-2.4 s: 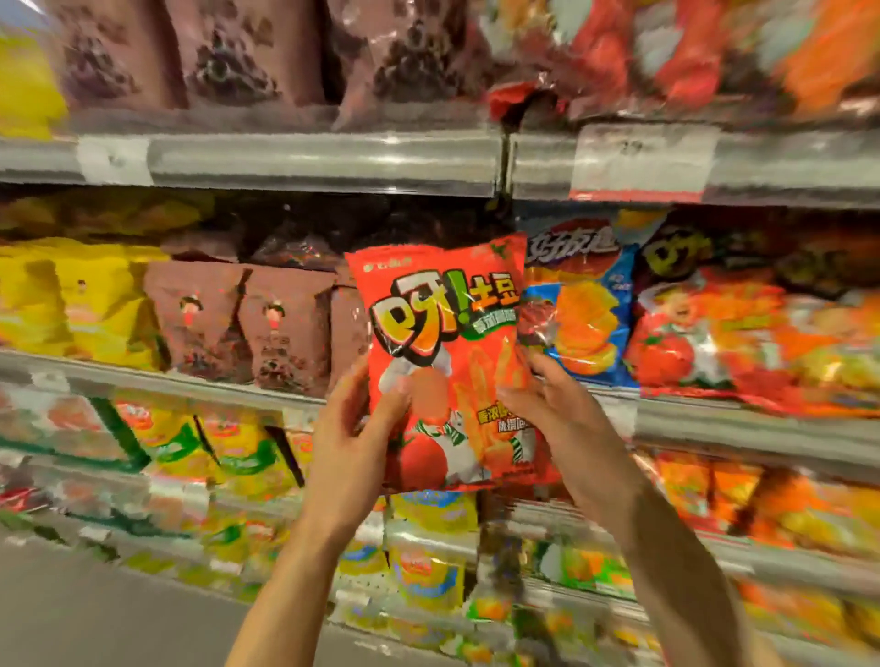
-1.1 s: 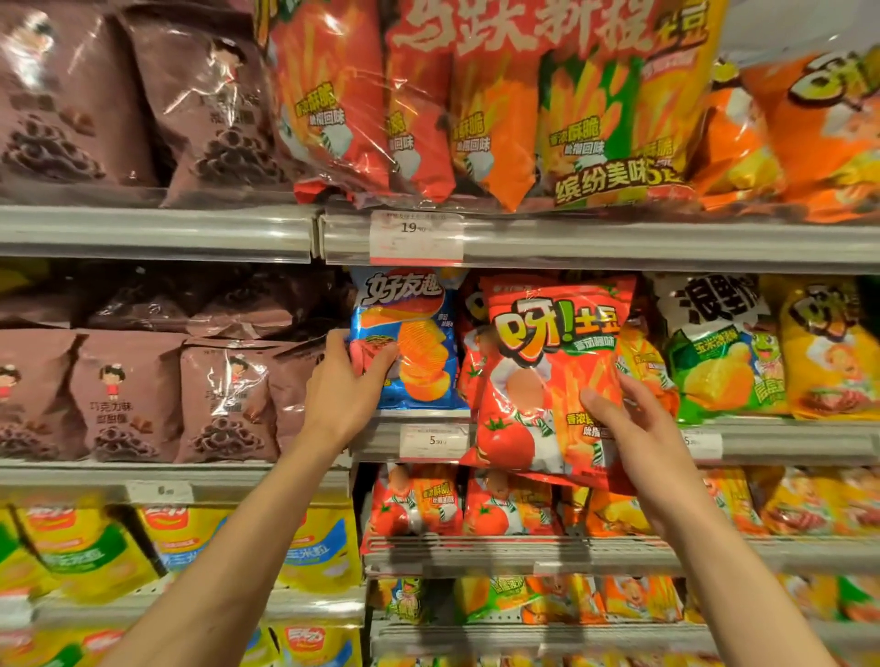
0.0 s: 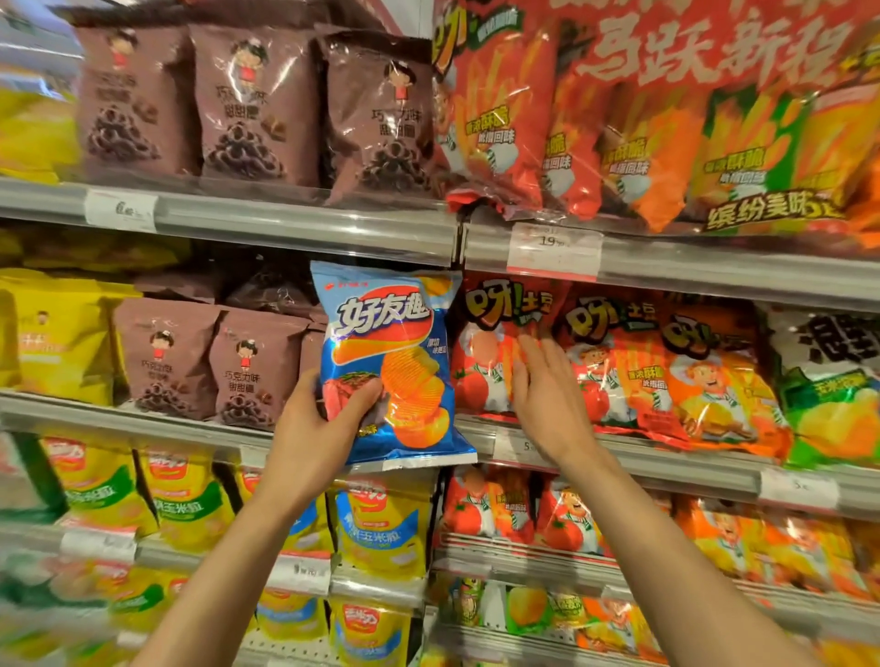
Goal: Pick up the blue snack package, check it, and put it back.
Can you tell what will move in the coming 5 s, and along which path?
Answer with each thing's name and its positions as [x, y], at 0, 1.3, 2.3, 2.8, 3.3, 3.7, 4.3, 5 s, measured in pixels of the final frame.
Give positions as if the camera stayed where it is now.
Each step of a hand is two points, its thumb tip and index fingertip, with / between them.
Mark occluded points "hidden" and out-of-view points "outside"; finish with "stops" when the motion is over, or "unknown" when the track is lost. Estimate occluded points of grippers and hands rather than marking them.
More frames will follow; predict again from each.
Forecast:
blue potato chip bag: [389, 364] [587, 546] outside outside outside outside outside outside
left hand: [377, 384]/[362, 376] [558, 510]/[554, 519] outside outside outside outside outside outside
right hand: [521, 363]/[525, 342] [634, 564]/[642, 537] outside outside outside outside outside outside

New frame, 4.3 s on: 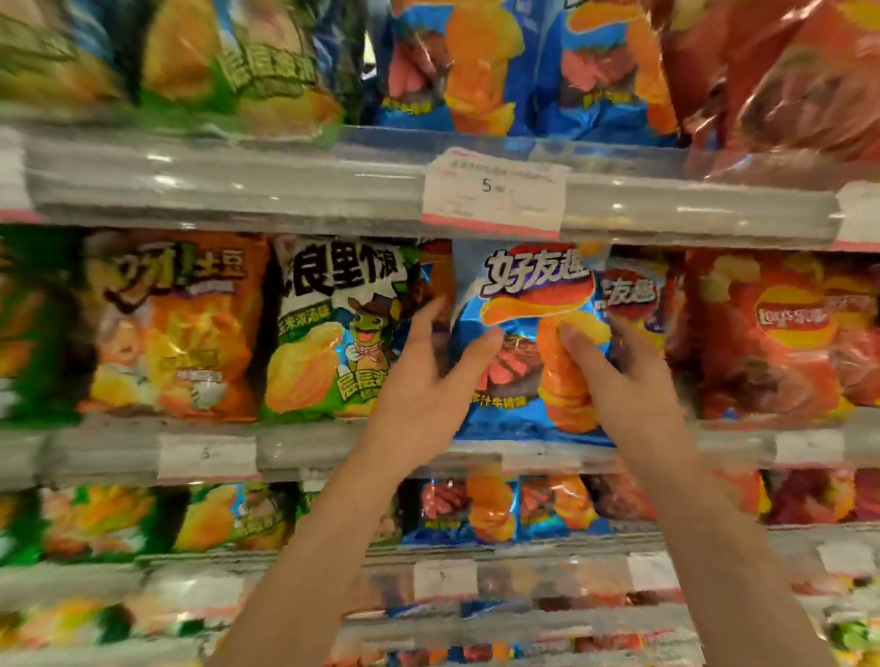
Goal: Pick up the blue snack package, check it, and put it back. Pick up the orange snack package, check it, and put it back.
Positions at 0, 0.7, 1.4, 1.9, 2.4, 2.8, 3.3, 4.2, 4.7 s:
blue potato chip bag: [533, 344] [497, 330] [505, 327] [492, 325] stops
orange potato-stick bag: [176, 327] [176, 327] [176, 327] [176, 327] [176, 327] [176, 327] [176, 327] [177, 323] [157, 339]
left hand: [495, 335]/[454, 299] [522, 349]/[471, 286] [543, 357]/[491, 289] [531, 442]/[501, 387] [413, 575]/[395, 523] [120, 624]/[137, 578] outside [114, 319]/[113, 262] [80, 325]/[67, 258]
right hand: [567, 328]/[572, 325] [578, 360]/[615, 316] [595, 364]/[641, 305] [611, 451]/[619, 388] [493, 615]/[491, 542] [307, 642]/[317, 606] [166, 576]/[219, 525] [156, 344]/[239, 303] [147, 330]/[222, 287]

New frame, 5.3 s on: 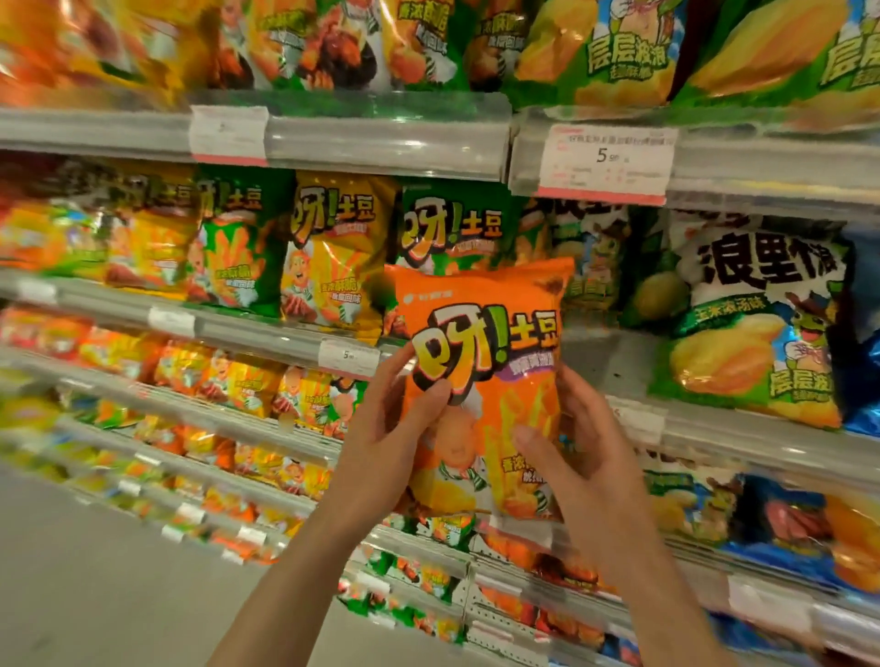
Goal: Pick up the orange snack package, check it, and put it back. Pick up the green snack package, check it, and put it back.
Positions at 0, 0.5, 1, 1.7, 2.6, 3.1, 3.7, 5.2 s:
orange potato-stick bag: [481, 392] [173, 423] outside outside [44, 250] [39, 239] [7, 234] [160, 231]
green and white corn chip bag: [78, 220] [78, 220] [78, 220] [78, 220] [78, 220] [82, 219] [63, 204] [44, 279]
left hand: [445, 386]/[428, 338] [84, 431]/[73, 393] outside outside outside outside outside [47, 212]/[47, 187]
right hand: [524, 432]/[555, 363] [172, 445]/[215, 376] outside outside outside [56, 205]/[128, 208] [35, 169]/[107, 184] [22, 259]/[91, 260]

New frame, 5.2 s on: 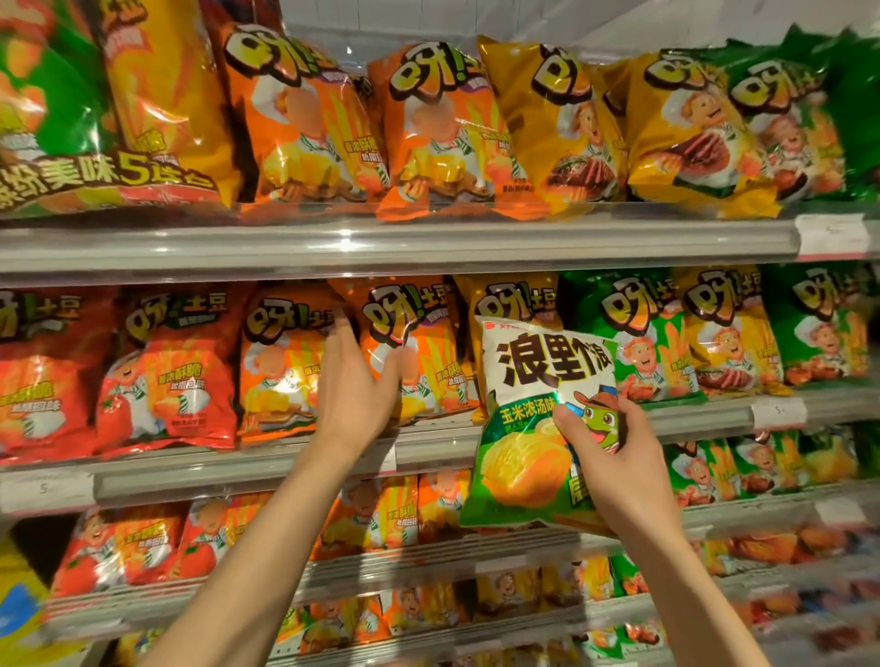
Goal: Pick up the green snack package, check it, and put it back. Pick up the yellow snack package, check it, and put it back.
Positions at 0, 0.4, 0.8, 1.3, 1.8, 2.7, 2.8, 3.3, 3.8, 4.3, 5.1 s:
green and white corn chip bag: [543, 426] [453, 465] [536, 470] outside outside outside outside outside outside stops
left hand: [401, 347]/[344, 317] [433, 465]/[419, 413] [511, 467]/[483, 412] outside outside outside outside outside/[875, 286] outside/[860, 298] outside outside
right hand: [564, 404]/[599, 385] [472, 450]/[475, 444] [571, 442]/[570, 444] outside outside outside outside outside outside outside outside

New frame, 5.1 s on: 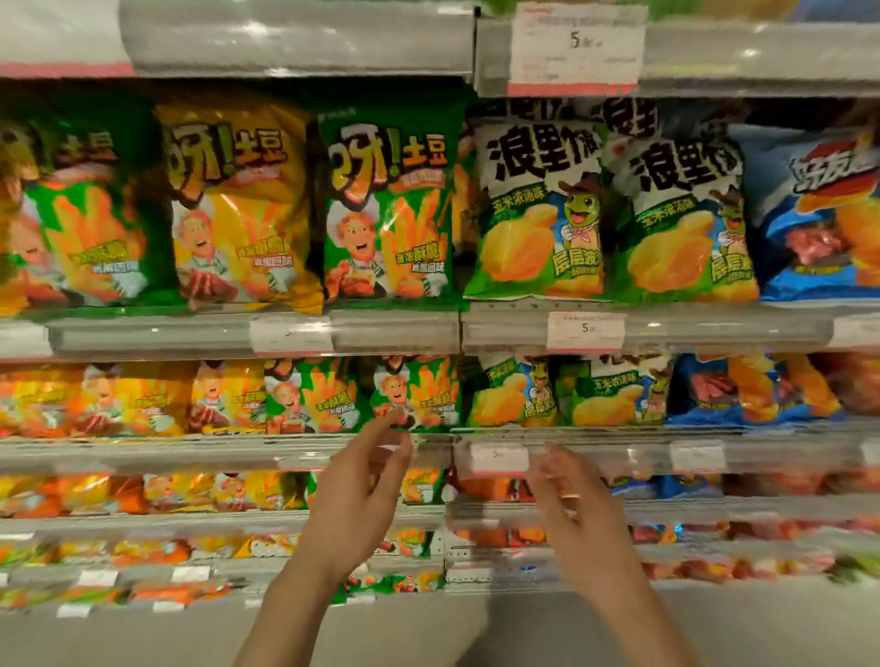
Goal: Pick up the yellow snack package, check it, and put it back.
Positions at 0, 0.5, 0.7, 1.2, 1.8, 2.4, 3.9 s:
yellow potato-stick bag: [241, 206] [241, 206] [241, 206] [243, 205] [235, 208] [247, 232] outside
left hand: [407, 441]/[409, 408] [189, 365]/[204, 335] [168, 289]/[172, 257] [202, 224]/[183, 177] [186, 199]/[165, 158] [184, 234]/[166, 179] outside
right hand: [534, 473]/[539, 444] [324, 402]/[367, 370] [292, 326]/[334, 291] [234, 225]/[305, 187] [223, 185]/[296, 140] [245, 235]/[312, 199] outside

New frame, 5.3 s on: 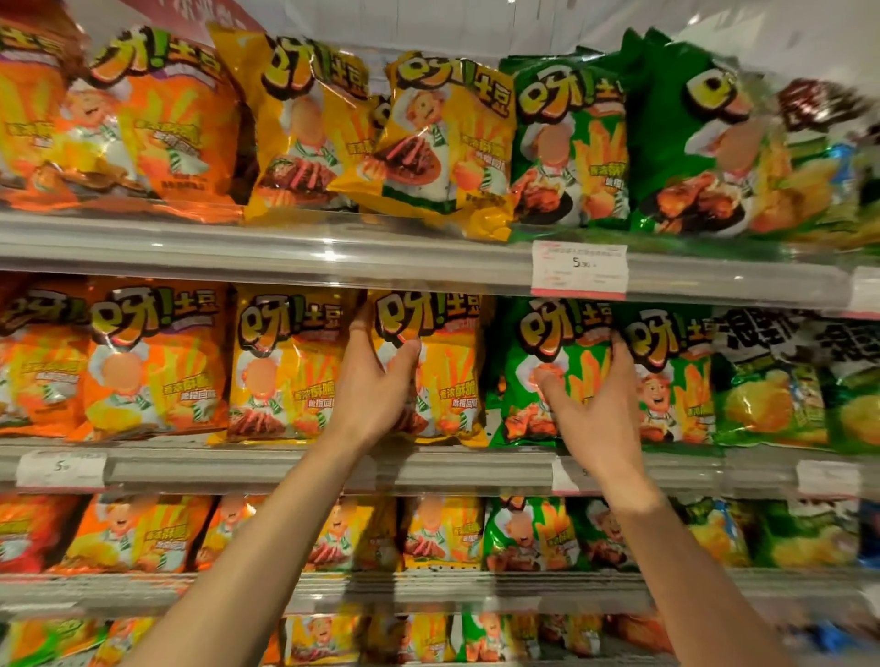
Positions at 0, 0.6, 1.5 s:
left hand: [416, 341]/[378, 311] [442, 356]/[419, 328] [456, 363]/[435, 317]
right hand: [540, 369]/[617, 332] [526, 370]/[583, 322] [515, 377]/[556, 343]

